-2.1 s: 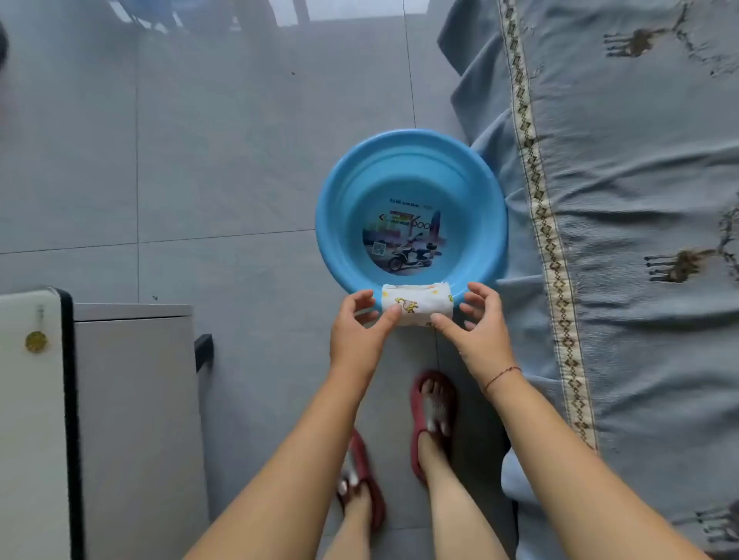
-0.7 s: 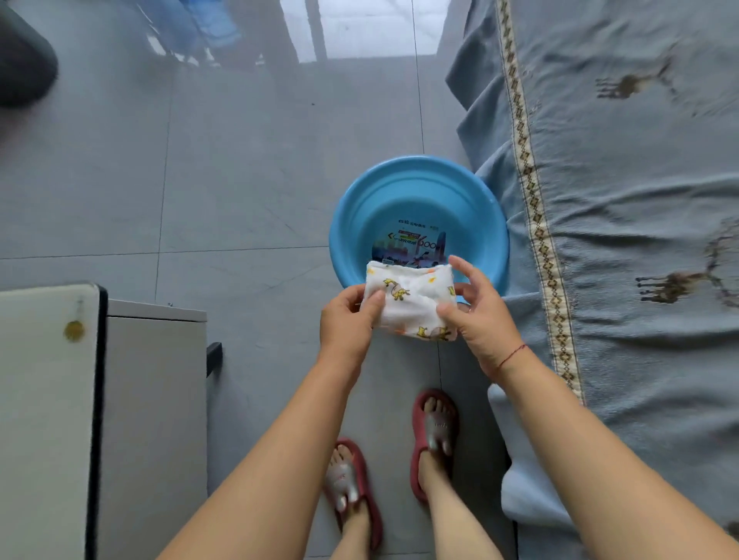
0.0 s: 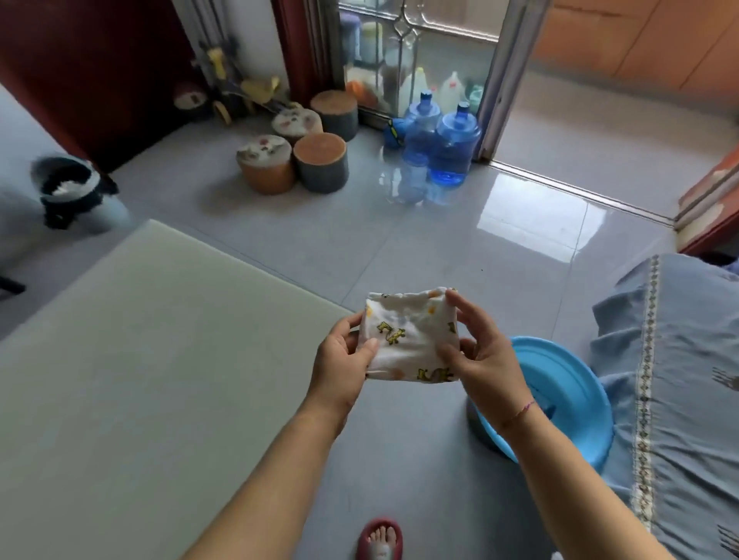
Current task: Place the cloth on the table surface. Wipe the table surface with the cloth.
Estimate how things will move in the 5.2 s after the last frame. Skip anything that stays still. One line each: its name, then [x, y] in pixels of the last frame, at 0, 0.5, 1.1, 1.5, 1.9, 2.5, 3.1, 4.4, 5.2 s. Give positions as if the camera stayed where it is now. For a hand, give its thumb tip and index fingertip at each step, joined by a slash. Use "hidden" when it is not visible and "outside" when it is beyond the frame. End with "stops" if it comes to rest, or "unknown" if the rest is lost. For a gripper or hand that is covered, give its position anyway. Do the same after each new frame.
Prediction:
white patterned cloth: [410, 336] outside hidden hidden hidden outside outside outside outside
left hand: [378, 339]/[378, 315] outside unknown
right hand: [442, 348]/[445, 295] [194, 527]/[105, 479] unknown

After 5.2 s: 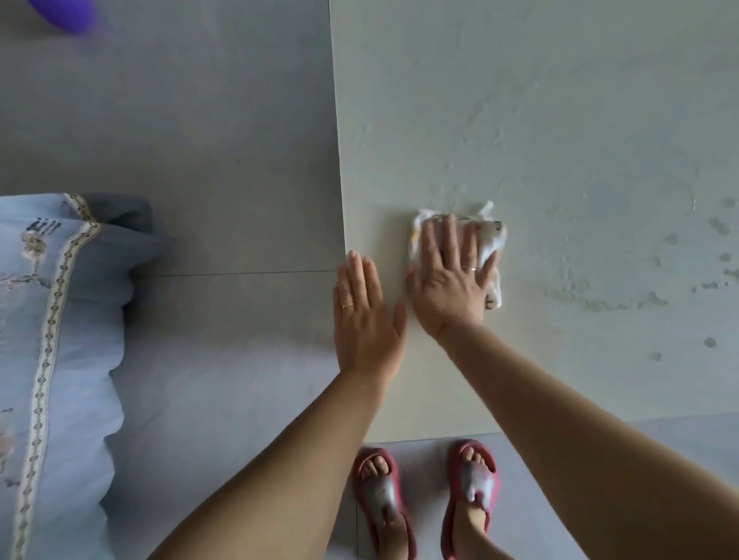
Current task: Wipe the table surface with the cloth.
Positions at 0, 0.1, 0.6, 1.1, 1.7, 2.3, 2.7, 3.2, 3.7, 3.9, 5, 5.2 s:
white patterned cloth: [457, 256] [431, 256] [420, 221] [424, 179] [410, 146] [389, 105] [369, 101] [366, 85] [397, 48] [417, 40] outside outside
left hand: [399, 293]/[362, 260] [400, 293]/[363, 259] [402, 299]/[364, 265] [402, 299]/[363, 264] [400, 296]/[364, 259] [398, 186]/[365, 157] [397, 188]/[364, 160] [397, 188]/[363, 158] [399, 118]/[362, 88] [405, 103]/[367, 75] [403, 110]/[367, 80] [402, 110]/[366, 81]
right hand: [412, 261]/[424, 220] [394, 274]/[391, 232] [395, 250]/[385, 209] [400, 206]/[388, 167] [373, 157]/[377, 121] [373, 126]/[360, 97] [346, 124]/[335, 91] [350, 113]/[338, 81] [388, 67]/[382, 35] [383, 56]/[388, 22] outside outside

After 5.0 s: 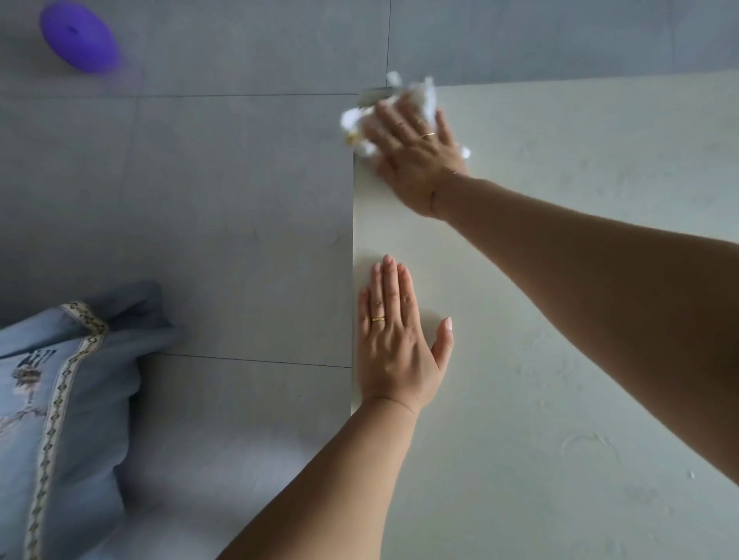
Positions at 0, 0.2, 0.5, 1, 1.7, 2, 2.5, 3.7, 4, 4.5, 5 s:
white patterned cloth: [402, 125] [504, 115] [488, 124] [509, 187] [511, 238] [572, 257] [561, 319] [584, 440] [535, 483] [539, 523] outside
left hand: [439, 316]/[395, 268] [438, 316]/[394, 268] [438, 317]/[394, 269] [439, 315]/[394, 267] [437, 317]/[394, 268] [437, 316]/[394, 265] [437, 317]/[397, 267] [461, 459]/[434, 397] [461, 463]/[433, 397] [458, 464]/[434, 397] [459, 468]/[434, 414]
right hand: [375, 150]/[368, 114] [469, 120]/[481, 82] [463, 139]/[459, 106] [477, 206]/[482, 174] [458, 240]/[472, 194] [523, 247]/[542, 205] [509, 302]/[536, 261] [540, 450]/[539, 397] [485, 489]/[493, 433] [492, 535]/[496, 478] outside/[505, 543]

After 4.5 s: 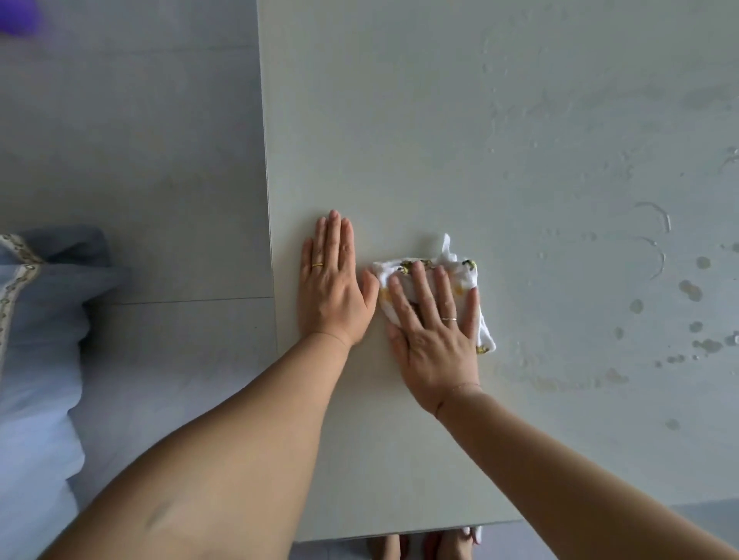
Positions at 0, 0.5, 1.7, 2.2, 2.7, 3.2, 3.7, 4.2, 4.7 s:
white patterned cloth: [431, 304] [445, 347] [509, 426] [466, 464] [462, 496] [525, 481] [557, 467] [557, 427] [553, 384]
left hand: [362, 269]/[341, 222] [365, 276]/[339, 232] [387, 394]/[377, 341] [377, 430]/[356, 377] [374, 443]/[352, 392] [376, 447]/[351, 392] [477, 404]/[452, 358] [489, 407]/[465, 355] [485, 404]/[464, 355]
right hand: [394, 321]/[395, 278] [415, 372]/[406, 327] [473, 451]/[475, 402] [419, 480]/[431, 423] [422, 516]/[427, 458] [481, 495]/[492, 440] [522, 491]/[520, 437] [527, 464]/[514, 414] [533, 422]/[511, 376]

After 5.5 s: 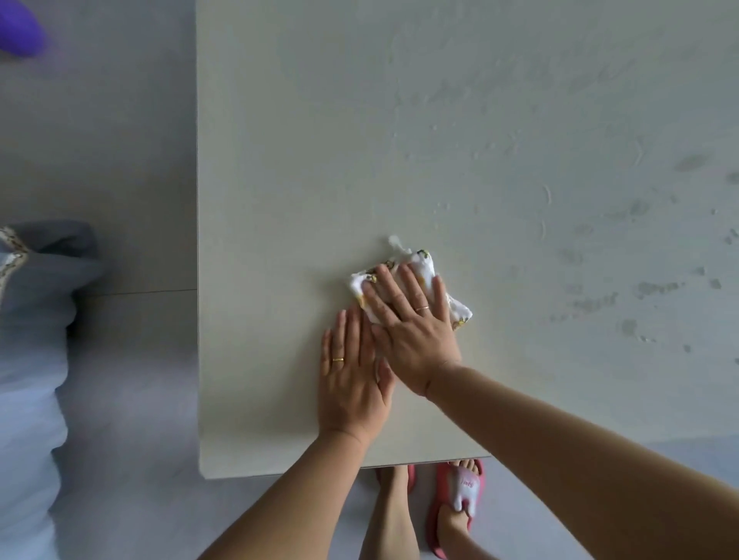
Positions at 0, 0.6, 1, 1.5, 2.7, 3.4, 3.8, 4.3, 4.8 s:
white patterned cloth: [408, 292] [415, 250] [389, 242] [382, 209] [407, 154] [422, 108] [367, 112] [394, 89] [435, 50]
left hand: [378, 354]/[360, 317] [348, 263]/[328, 226] [347, 265]/[328, 238] [350, 266]/[328, 236] [351, 229]/[328, 198] [359, 178]/[329, 152] [358, 180]/[330, 155] [358, 180]/[330, 153] [358, 116]/[333, 81]
right hand: [376, 321]/[370, 279] [397, 282]/[383, 243] [364, 268]/[356, 238] [363, 238]/[353, 205] [374, 168]/[372, 130] [402, 127]/[396, 94] [358, 138]/[341, 107] [385, 119]/[368, 86] [416, 74]/[411, 38]

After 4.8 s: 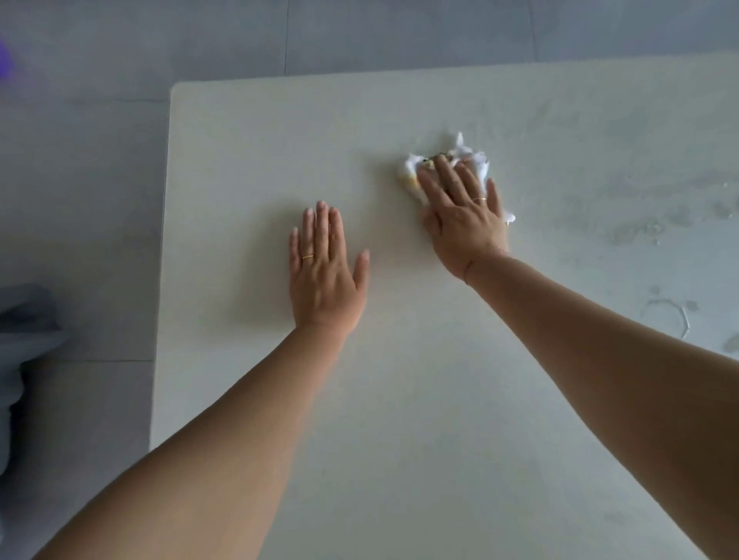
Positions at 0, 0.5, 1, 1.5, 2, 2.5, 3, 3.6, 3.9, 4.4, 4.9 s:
white patterned cloth: [451, 185] [462, 147] [419, 131] [407, 116] [425, 92] [472, 97] [460, 136] [499, 181] [476, 230] [501, 235] [504, 285]
left hand: [357, 253]/[329, 211] [363, 254]/[330, 215] [363, 255]/[330, 217] [362, 255]/[331, 217] [361, 257]/[330, 217] [360, 256]/[329, 218] [360, 256]/[327, 218] [360, 255]/[329, 216] [361, 260]/[326, 223] [416, 318]/[384, 276] [413, 317]/[383, 277]
right hand: [428, 208]/[424, 166] [434, 162]/[435, 124] [393, 138]/[394, 103] [374, 135]/[379, 94] [384, 109]/[391, 70] [433, 110]/[441, 74] [432, 156]/[432, 115] [474, 211]/[470, 170] [438, 243]/[444, 203] [475, 248]/[484, 205] [467, 304]/[479, 260]

